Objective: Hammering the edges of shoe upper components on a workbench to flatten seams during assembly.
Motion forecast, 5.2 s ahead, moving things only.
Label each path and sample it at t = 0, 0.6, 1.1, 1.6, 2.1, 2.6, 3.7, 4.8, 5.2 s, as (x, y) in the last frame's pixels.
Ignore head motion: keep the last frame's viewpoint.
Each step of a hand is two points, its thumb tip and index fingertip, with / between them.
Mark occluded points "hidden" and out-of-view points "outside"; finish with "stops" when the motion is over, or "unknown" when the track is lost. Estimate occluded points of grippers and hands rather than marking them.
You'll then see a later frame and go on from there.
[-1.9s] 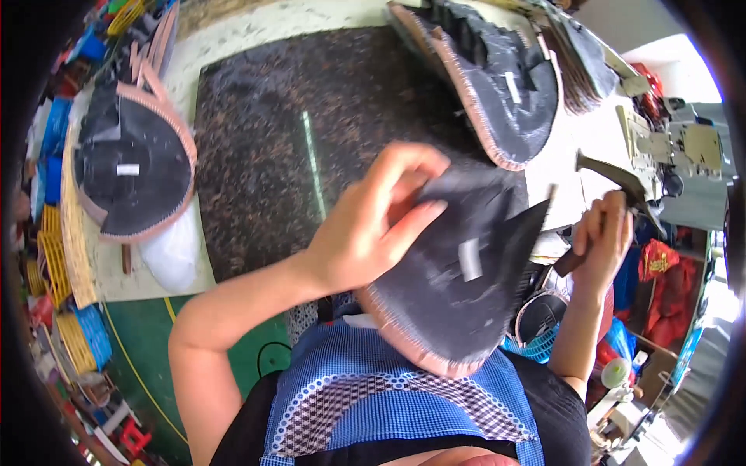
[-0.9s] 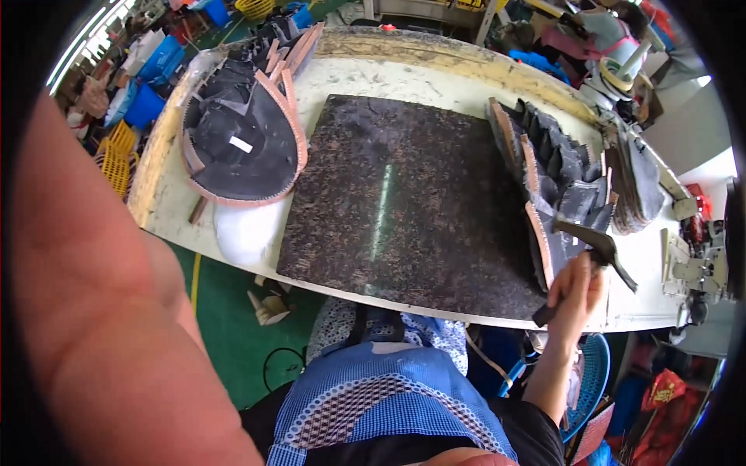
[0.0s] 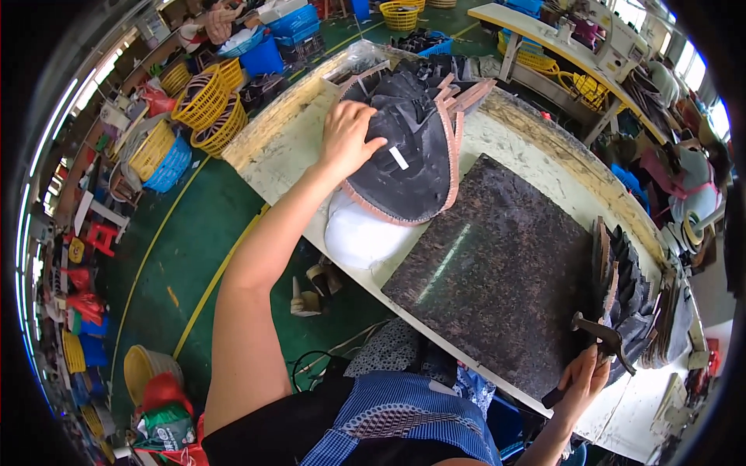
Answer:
metal hammer with dark handle: (601, 345) (613, 296) (549, 348) (546, 340) (531, 358) (569, 367) (548, 358) (541, 364) (519, 369)
black shoe upper with pink trim: (402, 157) (473, 334) (466, 390) (467, 390) (469, 390) (474, 389) (461, 395) stops
left hand: (380, 137)/(377, 110) (480, 309)/(502, 269) (500, 333)/(509, 331) (507, 327)/(506, 331) (506, 328)/(505, 334) (527, 327)/(528, 329) (486, 331)/(494, 326) (478, 336)/(491, 329) (474, 337)/(486, 328)
right hand: (595, 349)/(587, 349) (600, 311)/(601, 314) (513, 352)/(529, 341) (511, 343)/(527, 333) (510, 351)/(524, 342) (543, 371)/(555, 361) (529, 366)/(533, 354) (521, 367)/(530, 361) (508, 372)/(522, 359)

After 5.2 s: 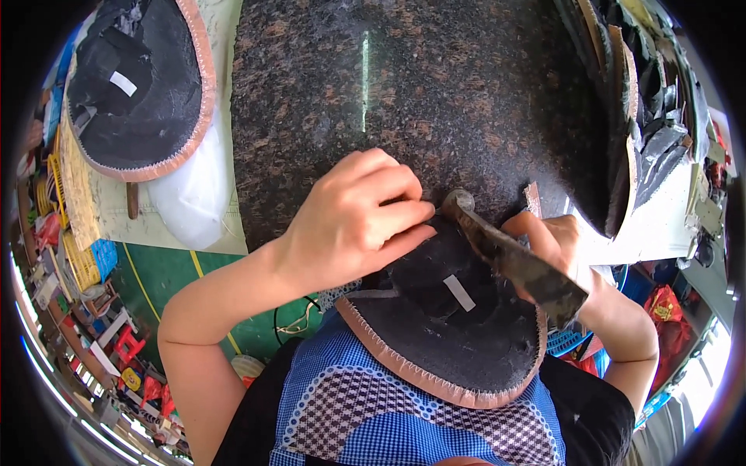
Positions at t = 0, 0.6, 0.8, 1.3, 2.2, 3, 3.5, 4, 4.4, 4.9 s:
metal hammer with dark handle: (513, 256) (501, 274) (553, 224) (505, 286) (523, 226) (518, 216) (512, 201) (506, 234) (494, 229) (477, 250)
left hand: (416, 230)/(426, 213) (412, 237)/(425, 225) (428, 206)/(431, 196) (440, 174)/(425, 174) (421, 227)/(429, 214) (401, 218)/(408, 205) (390, 223)/(392, 211) (387, 232)/(386, 214) (384, 230)/(381, 215) (390, 238)/(380, 219)
right hand: (497, 265)/(511, 239) (502, 251)/(504, 243) (520, 238)/(526, 229) (516, 287)/(512, 264) (511, 250)/(515, 220) (506, 237)/(504, 210) (480, 244)/(484, 209) (472, 252)/(471, 220) (466, 248)/(471, 222) (461, 261)/(464, 230)

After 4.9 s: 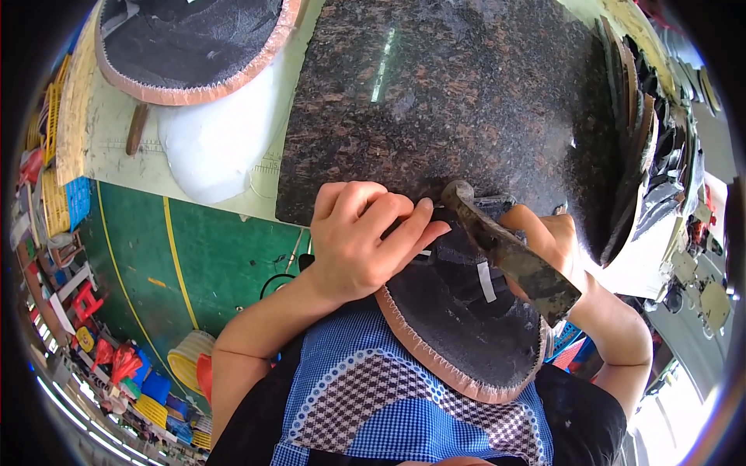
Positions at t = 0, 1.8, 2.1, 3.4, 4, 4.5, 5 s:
metal hammer with dark handle: (511, 252) (639, 266) (643, 300) hidden (541, 17) (600, 230) (540, 263)
black shoe upper with pink trim: (466, 301) (635, 228) (644, 221) stops
black shoe upper with pink trim: (192, 26) (192, 26) (192, 26) (224, 3) (451, 28) (457, 271) (433, 303)
left hand: (427, 228)/(429, 206) (640, 197)/(677, 173) (546, 113)/(573, 107) outside unknown
right hand: (493, 260)/(504, 231) (637, 262)/(624, 265) (636, 294)/(633, 284) unknown

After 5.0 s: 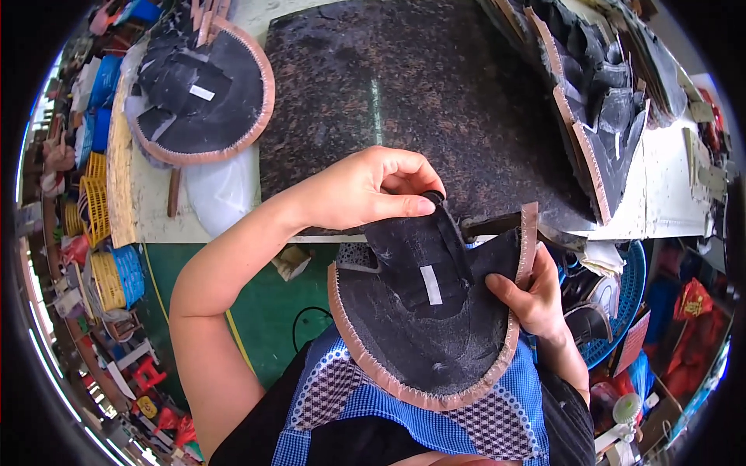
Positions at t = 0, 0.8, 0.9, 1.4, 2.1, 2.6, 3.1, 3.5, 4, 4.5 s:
metal hammer with dark handle: (507, 226) (519, 223) (494, 223) (497, 224) (482, 229) (489, 200) (459, 236) (487, 170) (473, 188) (460, 202)
black shoe upper with pink trim: (429, 301) (424, 291) (423, 293) (422, 295) (425, 298) (426, 295) (421, 302) (415, 295) (416, 298) (422, 299)
left hand: (431, 209)/(437, 198) (410, 193)/(417, 183) (406, 196)/(415, 184) (402, 204)/(410, 190) (396, 211)/(406, 194) (394, 211)/(395, 196) (382, 215)/(393, 201) (380, 203)/(386, 192) (366, 211)/(372, 193) (370, 214)/(366, 199)
right hand: (490, 281)/(495, 242) (486, 235)/(488, 220) (482, 239)/(485, 216) (474, 237)/(483, 221) (471, 231)/(482, 208) (476, 220)/(478, 201) (469, 221)/(462, 204) (468, 201)/(466, 189) (445, 216)/(443, 195) (428, 218)/(425, 195)

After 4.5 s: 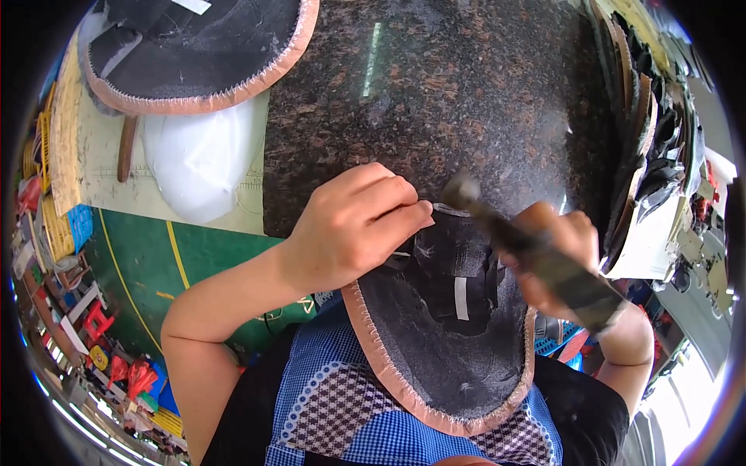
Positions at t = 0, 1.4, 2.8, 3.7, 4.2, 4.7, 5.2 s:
metal hammer with dark handle: (536, 254) (504, 274) (641, 242) (664, 148) (705, 230) (650, 452) (599, 218)
black shoe upper with pink trim: (653, 196) (653, 196) (613, 168) (626, 104) hidden hidden hidden
black shoe upper with pink trim: (448, 317) (451, 317) (619, 214) (639, 148) hidden hidden hidden
black shoe upper with pink trim: (196, 29) (196, 29) (196, 29) (196, 29) (192, 27) (224, 39) (490, 238)
nested stack of black shoe uppers: (647, 128) (647, 128) (645, 149) (644, 74) (656, 141) stops
left hand: (417, 223)/(425, 209) (408, 233)/(418, 221) (600, 10)/outside outside unknown
right hand: (495, 255)/(501, 231) (483, 269)/(495, 251) (616, 229)/(639, 223) (645, 130)/(665, 136) (691, 320)/(668, 274) unknown

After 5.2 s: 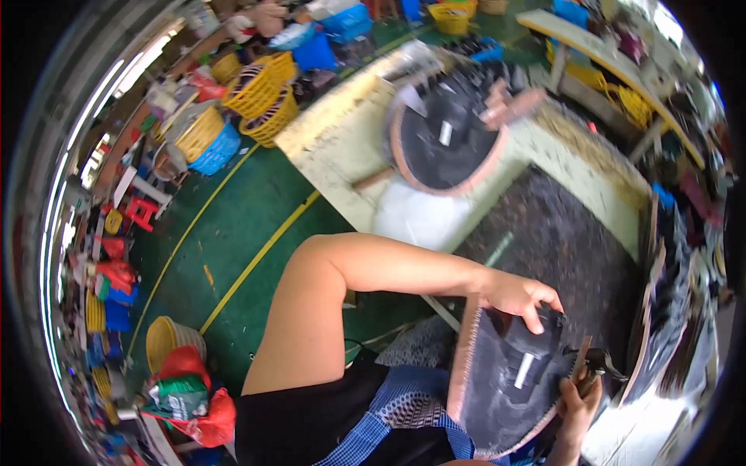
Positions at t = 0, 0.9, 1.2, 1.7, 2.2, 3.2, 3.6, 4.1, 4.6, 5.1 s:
metal hammer with dark handle: (594, 368) (576, 398) (565, 372) (541, 392) (567, 386) (553, 373) (569, 364) (552, 380) (567, 362) (564, 355)
black shoe upper with pink trim: (519, 373) (474, 390) (473, 395) (468, 400) stops
left hand: (538, 334)/(559, 317) (536, 333)/(540, 329) (527, 332)/(535, 327) (517, 332)/(533, 321) (519, 330)/(536, 322) (514, 331)/(527, 327) (515, 331)/(527, 325) (515, 331)/(528, 323) (514, 334)/(528, 326) (509, 335)/(521, 327)
right hand: (571, 381)/(583, 367) (564, 398)/(571, 387) (552, 378)/(557, 368) (525, 392)/(540, 382) (549, 380)/(556, 379) (548, 370)/(555, 369) (550, 367)/(557, 363) (537, 380)/(551, 369) (550, 366)/(558, 361) (550, 361)/(559, 351)

